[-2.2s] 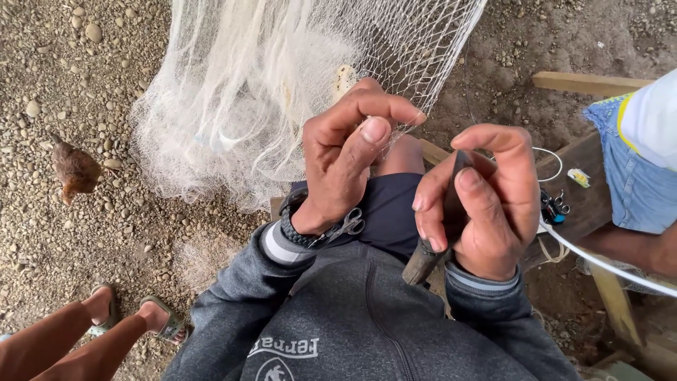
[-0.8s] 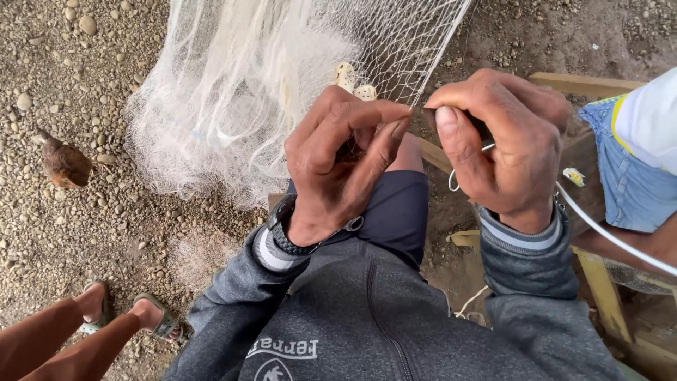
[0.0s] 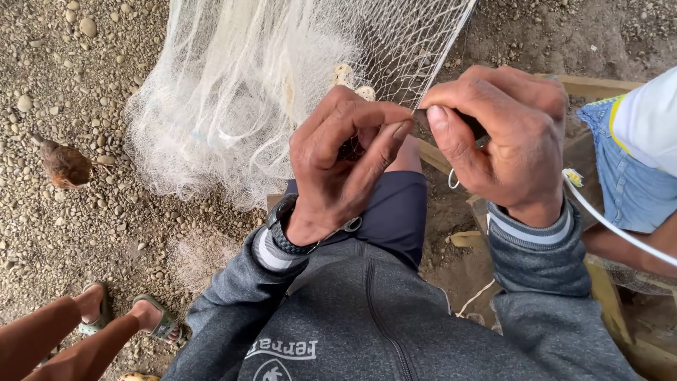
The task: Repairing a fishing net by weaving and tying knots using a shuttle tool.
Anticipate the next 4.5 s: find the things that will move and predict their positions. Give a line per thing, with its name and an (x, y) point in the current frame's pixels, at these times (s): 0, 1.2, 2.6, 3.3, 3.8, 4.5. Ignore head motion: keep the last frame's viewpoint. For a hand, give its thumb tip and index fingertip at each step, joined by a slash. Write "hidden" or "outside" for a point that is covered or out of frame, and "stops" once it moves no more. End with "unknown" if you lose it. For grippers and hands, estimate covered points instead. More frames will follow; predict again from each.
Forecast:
white fishing net: (280, 87) (284, 92) (282, 55) (289, 57) (287, 60) (284, 63)
knife with black-wrapped grip: (473, 123) (478, 109) (443, 139) (453, 143) (455, 141) (449, 139)
left hand: (406, 125)/(399, 117) (411, 133)/(403, 119) (368, 101)/(359, 42) (394, 106)/(386, 55) (389, 105)/(385, 75) (397, 95)/(393, 74)
right hand: (432, 102)/(423, 105) (420, 102)/(459, 132) (459, 109)/(459, 113) (465, 123)/(457, 116) (472, 115)/(471, 120) (462, 107)/(461, 110)

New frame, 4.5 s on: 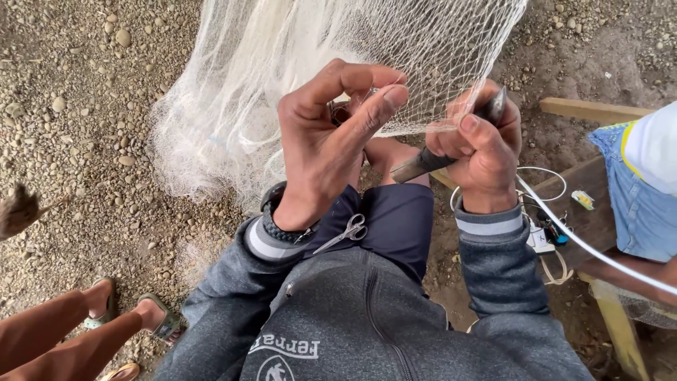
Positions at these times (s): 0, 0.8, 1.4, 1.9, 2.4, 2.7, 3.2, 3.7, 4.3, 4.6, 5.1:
white fishing net: (298, 68) (287, 90) (280, 91) (278, 92) (269, 96) (270, 96) (271, 97) (273, 97) (249, 88) (255, 92) (260, 95)
knife with black-wrapped grip: (451, 146) (483, 147) (463, 139) (469, 127) (468, 121) (468, 119) (469, 120) (487, 122) (469, 121) (460, 121) (453, 115)
left hand: (399, 98)/(396, 79) (406, 130)/(396, 115) (400, 134)/(386, 117) (400, 135)/(378, 115) (403, 140)/(392, 129) (403, 141)/(396, 128) (406, 144)/(396, 130) (398, 138)/(394, 130) (375, 110)/(364, 86) (378, 114)/(371, 105) (387, 127)/(379, 107)
right hand: (463, 116)/(462, 119) (452, 123)/(425, 109) (425, 107)/(417, 114) (424, 106)/(416, 116) (424, 113)/(413, 127) (415, 110)/(422, 138) (412, 110)/(443, 144) (433, 108)/(429, 152) (433, 96)/(396, 110) (416, 107)/(394, 97) (409, 100)/(401, 97)

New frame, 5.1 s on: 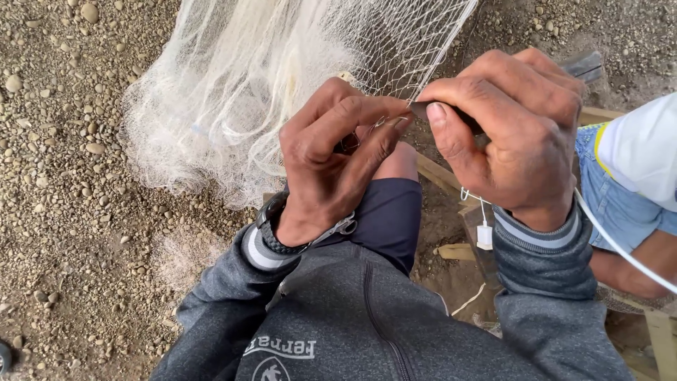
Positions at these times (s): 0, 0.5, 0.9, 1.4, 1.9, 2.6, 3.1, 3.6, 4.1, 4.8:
white fishing net: (275, 85) (276, 86) (273, 87) (268, 89) (269, 90) (266, 92) (266, 93) (255, 86) (265, 91) (256, 91)
knife with black-wrapped grip: (476, 114) (480, 113) (482, 107) (483, 102) (485, 102) (479, 103) (480, 102) (495, 93) (490, 100) (475, 101)
left hand: (407, 124)/(402, 103) (407, 120)/(403, 98) (406, 124)/(401, 96) (402, 123)/(397, 95) (400, 124)/(400, 97) (399, 130)/(394, 103) (401, 129)/(398, 104) (372, 98)/(374, 95) (399, 101)/(400, 90) (386, 109)/(390, 100)
right hand: (433, 97)/(421, 93) (435, 93)/(421, 94) (430, 88)/(418, 94) (430, 84)/(421, 86) (427, 87)/(420, 92) (419, 88)/(421, 109) (414, 91)/(439, 134) (454, 73)/(426, 73) (444, 72)/(444, 81) (425, 77)/(429, 83)

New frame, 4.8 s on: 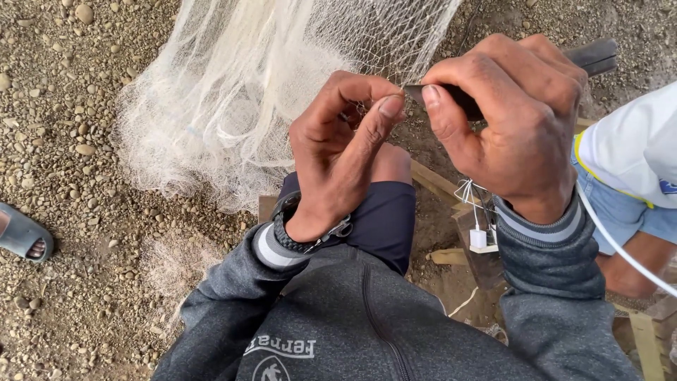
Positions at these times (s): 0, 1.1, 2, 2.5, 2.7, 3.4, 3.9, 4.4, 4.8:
knife with black-wrapped grip: (476, 99) (483, 99) (510, 94) (485, 96) (480, 96) (482, 98) (482, 93) (504, 88) (492, 96)
left hand: (393, 105)/(397, 96) (405, 117)/(406, 113) (392, 90)/(400, 77) (403, 100)/(403, 91) (407, 105)/(402, 98) (407, 110)/(405, 103) (407, 118)/(409, 109) (402, 110)/(399, 105) (403, 98)/(404, 75)
right hand: (429, 76)/(432, 83) (423, 88)/(431, 102) (467, 57)/(448, 100) (441, 68)/(445, 78) (436, 67)/(444, 79) (431, 75)/(439, 82) (420, 87)/(434, 97) (453, 71)/(455, 107) (452, 72)/(439, 86)

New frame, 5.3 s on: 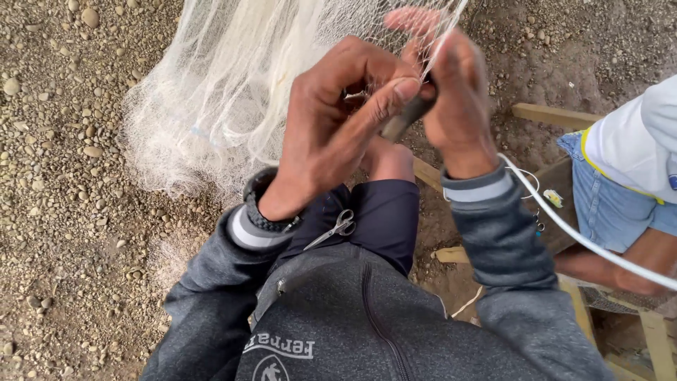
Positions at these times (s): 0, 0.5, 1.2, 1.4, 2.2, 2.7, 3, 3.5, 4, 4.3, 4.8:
white fishing net: (270, 80) (261, 74) (332, 68) (336, 67) (316, 69) (310, 75) (312, 77) (319, 79) stops
knife with black-wrapped grip: (415, 109) (452, 131) (482, 156) (477, 146) (475, 154) (477, 153) (497, 119) (514, 135) (506, 137) (506, 134) (508, 123)
left hand: (402, 86)/(404, 90) (385, 22)/(391, 43) (476, 112)/(477, 105) (461, 97)/(457, 106) (417, 86)/(424, 77) (423, 102)/(426, 91) (444, 126)/(442, 113) (436, 127)/(439, 113) (439, 134)/(438, 121) stops
right hand: (447, 53)/(441, 74) (471, 101)/(478, 109) (510, 120)/(507, 133) (492, 113)/(493, 116) (498, 126)/(493, 128) (492, 122)/(490, 124) (485, 111)/(473, 102) (498, 124)/(478, 109) (471, 109)/(464, 109) (470, 106)/(463, 107) (463, 111)/(455, 119)

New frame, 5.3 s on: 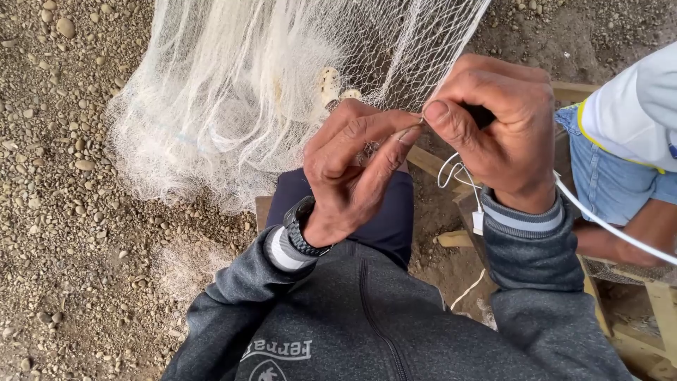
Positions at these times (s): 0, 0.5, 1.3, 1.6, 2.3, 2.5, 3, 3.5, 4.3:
white fishing net: (275, 90) (266, 84) (257, 81) (259, 83) (240, 86) (233, 90) (227, 92) (231, 95) (235, 95)
knife with black-wrapped grip: (480, 114) (526, 106) (529, 124) (539, 112) (449, 120) (473, 120) (445, 114) (448, 121) (446, 111)
left hand: (410, 139)/(408, 125) (435, 81)/(438, 84) (433, 79)/(445, 73) (440, 79)/(449, 69) (363, 90)/(374, 54) (372, 98)/(378, 84) (358, 112)/(360, 99) (371, 126)/(364, 116) (373, 135)/(374, 127)
right hand: (425, 103)/(431, 122) (571, 66)/(504, 98) (591, 115)/(503, 101) (599, 95)/(549, 101) (459, 104)/(429, 110) (439, 104)/(424, 95) (400, 94)/(405, 89) (401, 90)/(405, 103) (389, 103)/(410, 128)

